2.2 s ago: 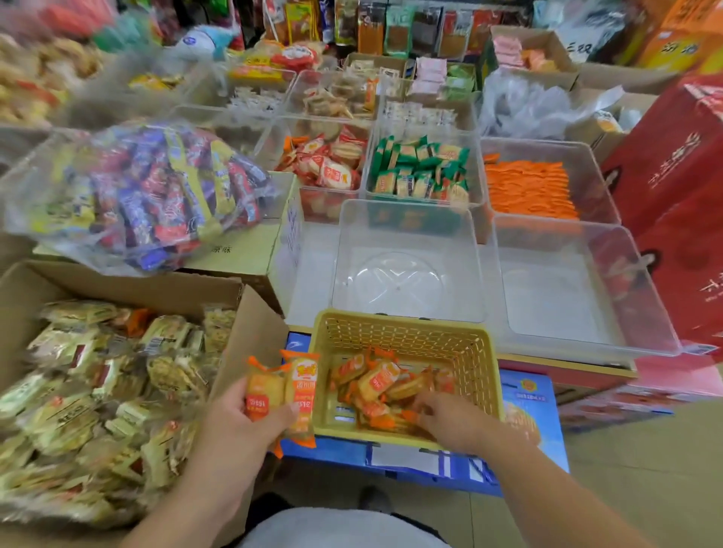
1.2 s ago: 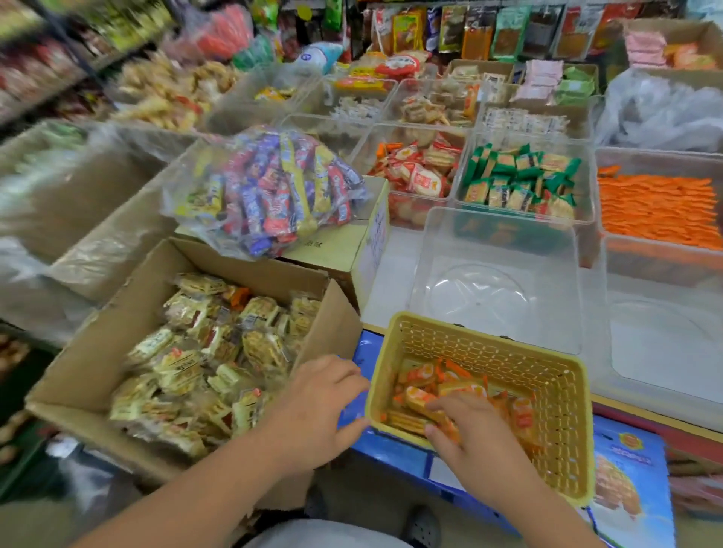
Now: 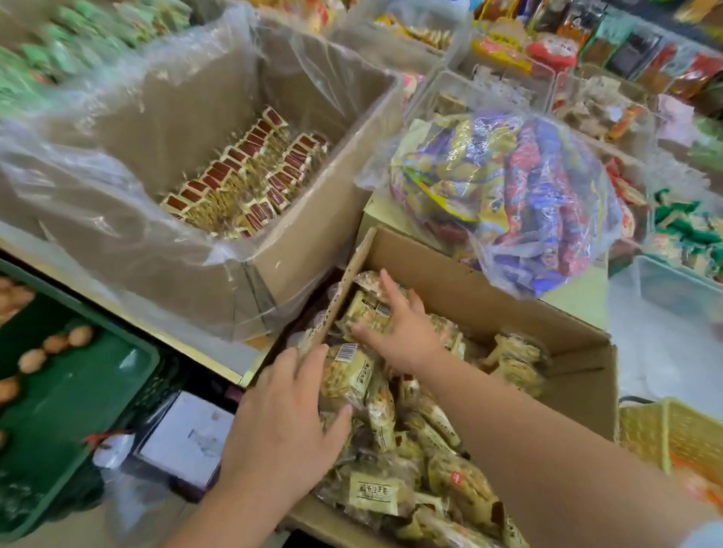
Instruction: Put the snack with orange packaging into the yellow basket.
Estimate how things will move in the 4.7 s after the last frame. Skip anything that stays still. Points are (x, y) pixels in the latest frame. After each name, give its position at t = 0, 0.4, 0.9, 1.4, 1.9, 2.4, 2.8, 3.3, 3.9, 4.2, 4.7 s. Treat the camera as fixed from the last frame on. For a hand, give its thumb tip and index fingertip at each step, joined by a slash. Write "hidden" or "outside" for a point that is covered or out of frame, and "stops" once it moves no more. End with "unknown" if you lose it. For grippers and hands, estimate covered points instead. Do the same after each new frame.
bunch of orange snack packs: hidden hidden hidden hidden hidden hidden (421, 322) (421, 322) (415, 336) (422, 343) (393, 308)
left hand: (351, 404)/(319, 345) (349, 412)/(321, 362) (348, 408)/(322, 357) (349, 408)/(321, 356) (420, 319)/(389, 294) (411, 337)/(359, 314) (453, 399)/(435, 346) (447, 425)/(447, 415) (421, 360)/(391, 352) (422, 373)/(396, 350) (398, 302)/(382, 309)
right hand: (349, 328)/(382, 269) (333, 339)/(398, 273) (347, 341)/(389, 274) (444, 367)/(455, 320) (500, 497)/(506, 430) (505, 473)/(504, 428) (501, 426)/(503, 390) (435, 383)/(426, 367) (435, 393)/(443, 381) (435, 373)/(444, 380) (438, 376)/(444, 376)

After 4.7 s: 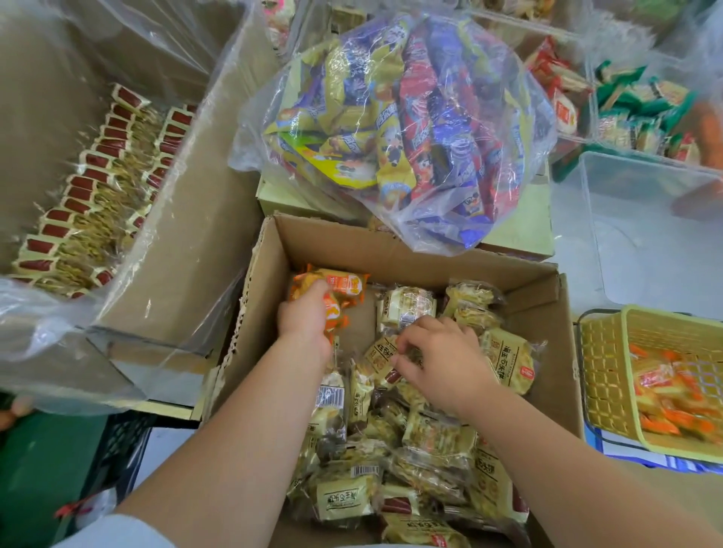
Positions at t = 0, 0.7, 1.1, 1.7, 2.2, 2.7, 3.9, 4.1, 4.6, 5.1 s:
bunch of orange snack packs: (321, 301) (321, 286) (325, 291) (415, 360) (699, 444) outside (665, 383) stops
left hand: (334, 284)/(322, 293) (332, 263)/(335, 276) (325, 264)/(336, 273) (432, 333)/(432, 326) outside/(682, 399) (722, 383)/(662, 335) (254, 445)/(213, 396) (246, 448)/(216, 395) (243, 450)/(210, 397) (247, 453)/(213, 402)
right hand: (390, 355)/(398, 351) (341, 277)/(342, 268) (330, 281)/(340, 273) (425, 375)/(436, 340) outside/(688, 418) outside (390, 460)/(377, 418) (323, 420)/(338, 427) (309, 371)/(318, 386) (305, 356)/(300, 370)

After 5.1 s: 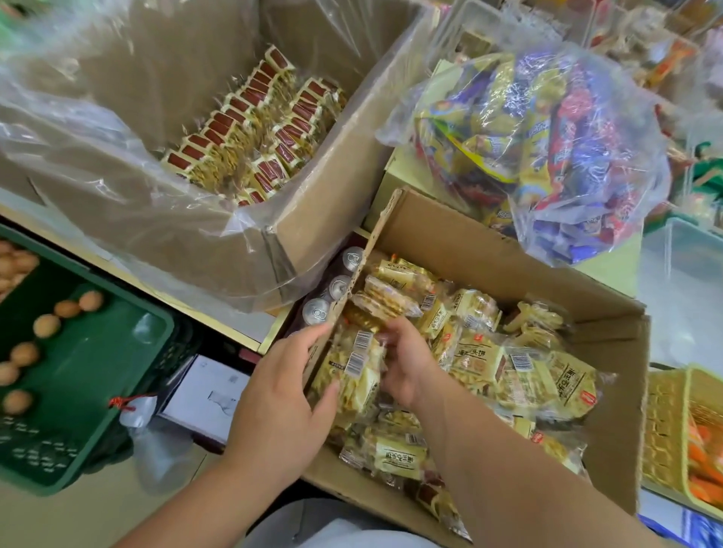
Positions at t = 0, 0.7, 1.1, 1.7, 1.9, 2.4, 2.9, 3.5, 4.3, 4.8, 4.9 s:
stack of orange snack packs: hidden (373, 342) (481, 377) (513, 404) (510, 406) (530, 416) (703, 477) (714, 453) outside stops
single orange snack pack: (409, 271) (409, 271) (409, 271) (421, 283) (419, 287) (430, 294) (532, 396) (663, 474) (665, 433) stops
left hand: (338, 384)/(331, 327) (344, 388)/(325, 331) (429, 313)/(418, 284) (422, 287)/(411, 271) (414, 298)/(402, 290) (427, 295)/(426, 289) (568, 410)/(599, 403) outside (705, 509)/(675, 454) (533, 529)/(487, 414) (522, 516)/(488, 408)
right hand: (379, 325)/(368, 337) (378, 342)/(381, 323) (512, 401)/(521, 372) (557, 421)/(574, 396) (555, 420)/(571, 397) (581, 434)/(598, 411) outside outside outside outside/(689, 531) outside/(612, 488)

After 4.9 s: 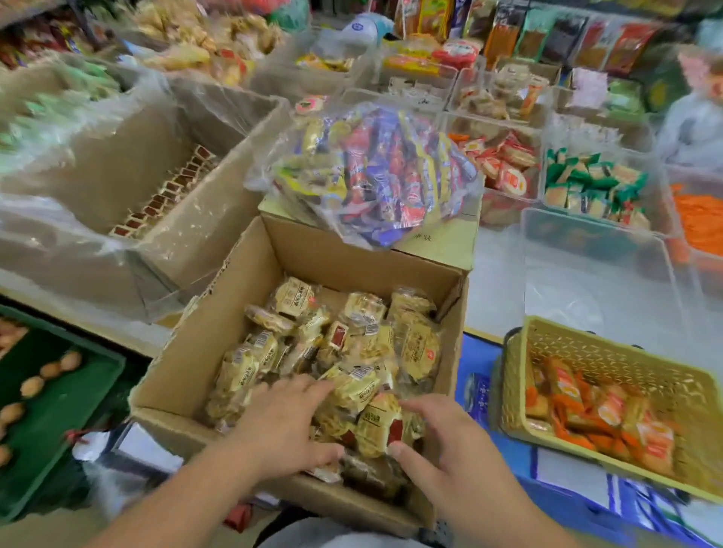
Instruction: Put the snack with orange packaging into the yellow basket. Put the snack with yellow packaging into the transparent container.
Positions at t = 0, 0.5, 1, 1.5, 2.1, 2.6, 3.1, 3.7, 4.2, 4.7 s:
small yellow cracker pack: hidden hidden hidden (348, 393) (466, 374) (600, 403) (615, 381) (679, 357) (581, 301) (538, 328)
yellow cracker pack: hidden hidden (355, 424) (364, 366) (493, 435) (624, 420) (582, 393) (530, 342) (567, 323) (538, 346)
left hand: (349, 451)/(339, 372) (342, 404)/(359, 362) (273, 361)/(280, 340) (302, 429)/(298, 407) (480, 350)/(481, 367) (616, 439)/(615, 404) (627, 420)/(632, 342) (566, 373)/(546, 309) (601, 344)/(589, 296) (591, 360)/(535, 318)
right hand: (388, 446)/(389, 400) (365, 404)/(398, 388) (323, 435)/(371, 390) (338, 366)/(373, 338) (493, 460)/(505, 391) (714, 468)/(689, 367) (639, 396)/(628, 351) (695, 322)/(708, 310) (601, 294)/(601, 288) (554, 329)/(542, 327)

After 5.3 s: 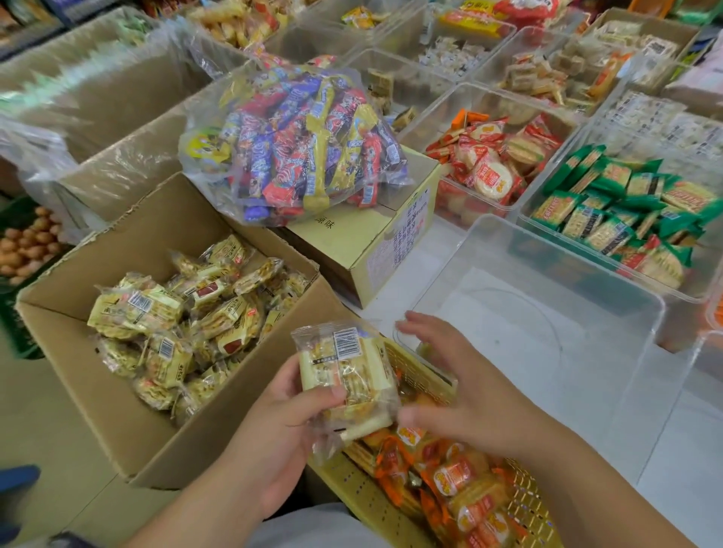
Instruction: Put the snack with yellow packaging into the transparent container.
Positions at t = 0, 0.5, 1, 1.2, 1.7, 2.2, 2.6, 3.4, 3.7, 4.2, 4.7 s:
small yellow cracker pack: (440, 346) (455, 336) (455, 336) (455, 336) (455, 336) (455, 336) (449, 327) (431, 345) stops
yellow cracker pack: (345, 376) (420, 373) (395, 404) (393, 407) (469, 337) (423, 351) stops
yellow cracker pack: (356, 420) (362, 425) (367, 451) (372, 450) (363, 396) (341, 390) (339, 389) (336, 393) (340, 392) (395, 352) (422, 347)
left hand: (350, 399)/(342, 348) (344, 363)/(358, 377) (364, 381)/(365, 375) (360, 363)/(369, 375) (328, 355)/(347, 367) (308, 356)/(327, 364) (307, 358)/(325, 363) (305, 360)/(321, 364) (308, 367)/(323, 363) (349, 333)/(369, 347) (414, 364)/(415, 339)
right hand: (395, 410)/(396, 323) (445, 358)/(422, 354) (414, 396)/(431, 350) (356, 486)/(376, 374) (466, 332)/(459, 329) (427, 358)/(424, 347) (444, 345)/(464, 313) (441, 346)/(433, 341) (450, 332)/(444, 317) (399, 356)/(391, 339) (462, 353)/(444, 336)

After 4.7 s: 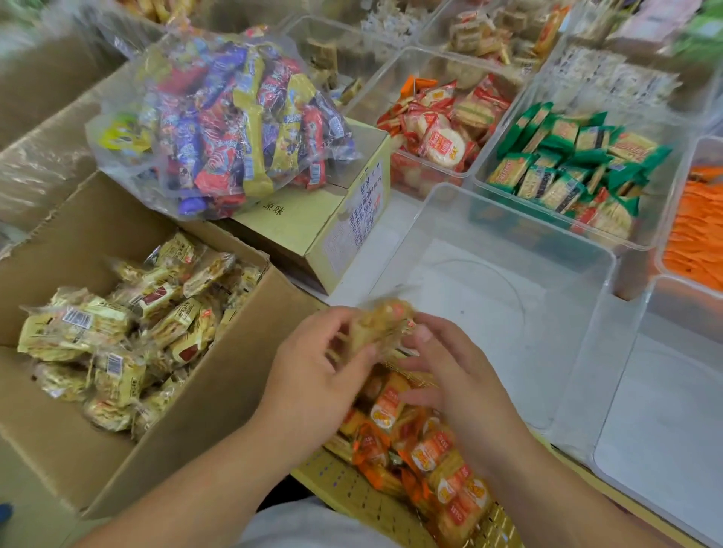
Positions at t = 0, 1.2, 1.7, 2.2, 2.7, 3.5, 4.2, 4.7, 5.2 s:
yellow cracker pack: (378, 329) (392, 321) (373, 326) (344, 334) stops
bunch of yellow cracker packs: (73, 327) (73, 327) (73, 327) (73, 327) (95, 312) (98, 318) outside outside (149, 374)
yellow cracker pack with brown label: hidden hidden (126, 373) (126, 373) (126, 373) (126, 373) (122, 368) (33, 354) (170, 363)
left hand: (375, 346)/(374, 321) (396, 361)/(376, 300) (280, 376)/(276, 330) (88, 368)/(65, 318) (100, 343)/(97, 284) (69, 331)/(79, 314) outside outside (93, 361)/(99, 332)
right hand: (420, 330)/(404, 314) (382, 318)/(396, 295) (321, 303)/(333, 281) (123, 430)/(176, 392) (125, 416)/(182, 385) (139, 415)/(180, 382) (99, 385)/(122, 372) (63, 396)/outside (163, 403)/(148, 368)

